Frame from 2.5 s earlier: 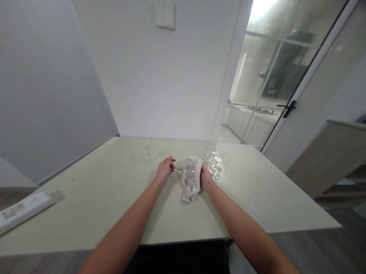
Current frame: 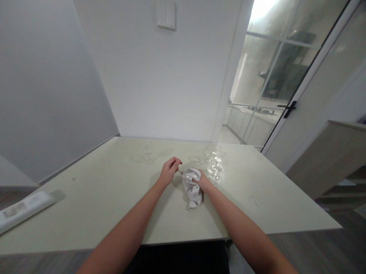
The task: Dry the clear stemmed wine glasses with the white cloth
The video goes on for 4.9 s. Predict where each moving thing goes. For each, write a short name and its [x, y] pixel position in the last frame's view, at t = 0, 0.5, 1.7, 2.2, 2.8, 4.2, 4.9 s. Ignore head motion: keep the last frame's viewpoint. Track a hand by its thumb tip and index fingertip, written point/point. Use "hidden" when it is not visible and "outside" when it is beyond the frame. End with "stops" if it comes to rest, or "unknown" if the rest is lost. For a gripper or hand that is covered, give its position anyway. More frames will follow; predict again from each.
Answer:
white cloth: [193, 190] [192, 189] hidden [194, 177] [189, 183] [183, 190] [185, 196]
clear stemmed wine glass: [186, 174] [186, 173] [193, 167] [190, 169] [185, 166] [180, 156] [198, 161]
left hand: [180, 161]/[181, 165] [179, 159]/[180, 164] [187, 168]/[184, 170] [188, 168]/[188, 169] [185, 167]/[186, 159] [187, 156]/[179, 145] [204, 167]/[196, 162]

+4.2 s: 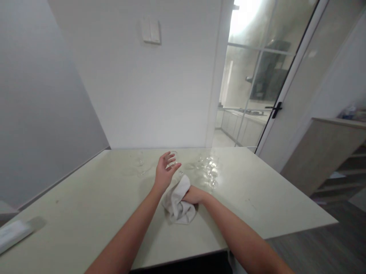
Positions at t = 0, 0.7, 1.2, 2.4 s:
clear stemmed wine glass: [174, 165] [193, 168] [194, 171] [193, 171]
left hand: [181, 165]/[172, 154] [200, 174]/[192, 169] [198, 174]/[195, 177] [196, 175]/[194, 181]
right hand: [176, 197]/[172, 190] [179, 197]/[172, 195] [181, 198]/[173, 196] [180, 199]/[173, 198]

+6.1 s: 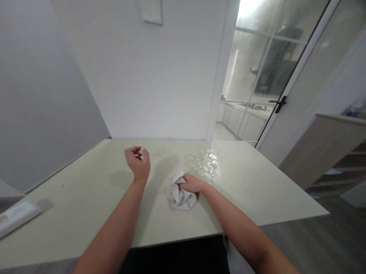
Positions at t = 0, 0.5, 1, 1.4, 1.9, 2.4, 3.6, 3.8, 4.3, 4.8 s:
white cloth: [180, 193] [181, 193] [180, 193] [183, 178] [188, 175] [188, 177] stops
clear stemmed wine glass: [142, 153] [142, 153] [142, 154] [160, 153] [172, 180] [173, 177] [178, 176] stops
left hand: [147, 150]/[142, 148] [143, 154]/[131, 150] [151, 152]/[142, 150] [167, 155]/[163, 149] [178, 171]/[185, 173] [183, 172]/[185, 172] stops
right hand: [179, 188]/[175, 187] [179, 188]/[175, 188] [179, 187]/[174, 186] [191, 162]/[180, 169] [197, 158]/[185, 164] [186, 167]/[183, 167] [186, 166]/[189, 163] stops

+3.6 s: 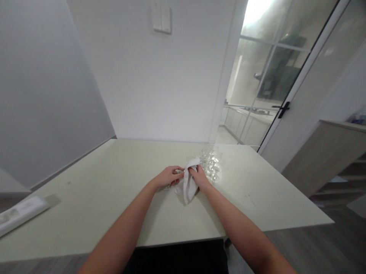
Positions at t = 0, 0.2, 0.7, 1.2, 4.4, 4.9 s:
white cloth: [190, 182] [190, 182] [190, 182] [190, 182] [177, 171] [186, 176]
right hand: [188, 168]/[191, 165] [188, 168]/[191, 166] [189, 168]/[190, 163] [188, 169]/[189, 165] [188, 165]/[187, 156] [190, 163]/[189, 164]

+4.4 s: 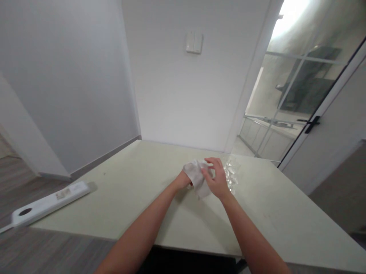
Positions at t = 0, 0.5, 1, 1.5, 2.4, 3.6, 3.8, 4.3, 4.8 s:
white cloth: [197, 176] [202, 182] [201, 181] [207, 180] [201, 181] [200, 191] stops
left hand: [198, 175]/[198, 178] [199, 181]/[200, 173] [201, 181]/[198, 167] [200, 175]/[197, 170] [190, 168]/[190, 173] [191, 165]/[190, 173] stops
right hand: [208, 171]/[208, 163] [208, 169]/[206, 170] [202, 175]/[209, 166] [210, 169]/[211, 166] [197, 183]/[201, 172] [202, 182]/[199, 178] [202, 185]/[199, 179] [202, 184]/[201, 179] [202, 184]/[200, 184]

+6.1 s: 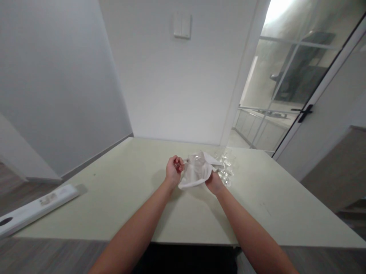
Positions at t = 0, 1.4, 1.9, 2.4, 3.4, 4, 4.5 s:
white cloth: [198, 172] [196, 184] [202, 195] [197, 182] [200, 225] stops
clear stemmed wine glass: [193, 161] [196, 168] [199, 170] [191, 159] [204, 169] [209, 178] [211, 179]
left hand: [178, 156]/[176, 163] [194, 166]/[193, 161] [195, 167]/[197, 165] [181, 154]/[185, 151] [206, 170]/[203, 161] [208, 187]/[209, 184] [210, 188]/[214, 187]
right hand: [206, 166]/[200, 165] [195, 179]/[193, 176] [193, 180]/[193, 180] [204, 163]/[201, 164] [190, 220]/[185, 220] [188, 220]/[181, 216] [188, 220]/[181, 214]

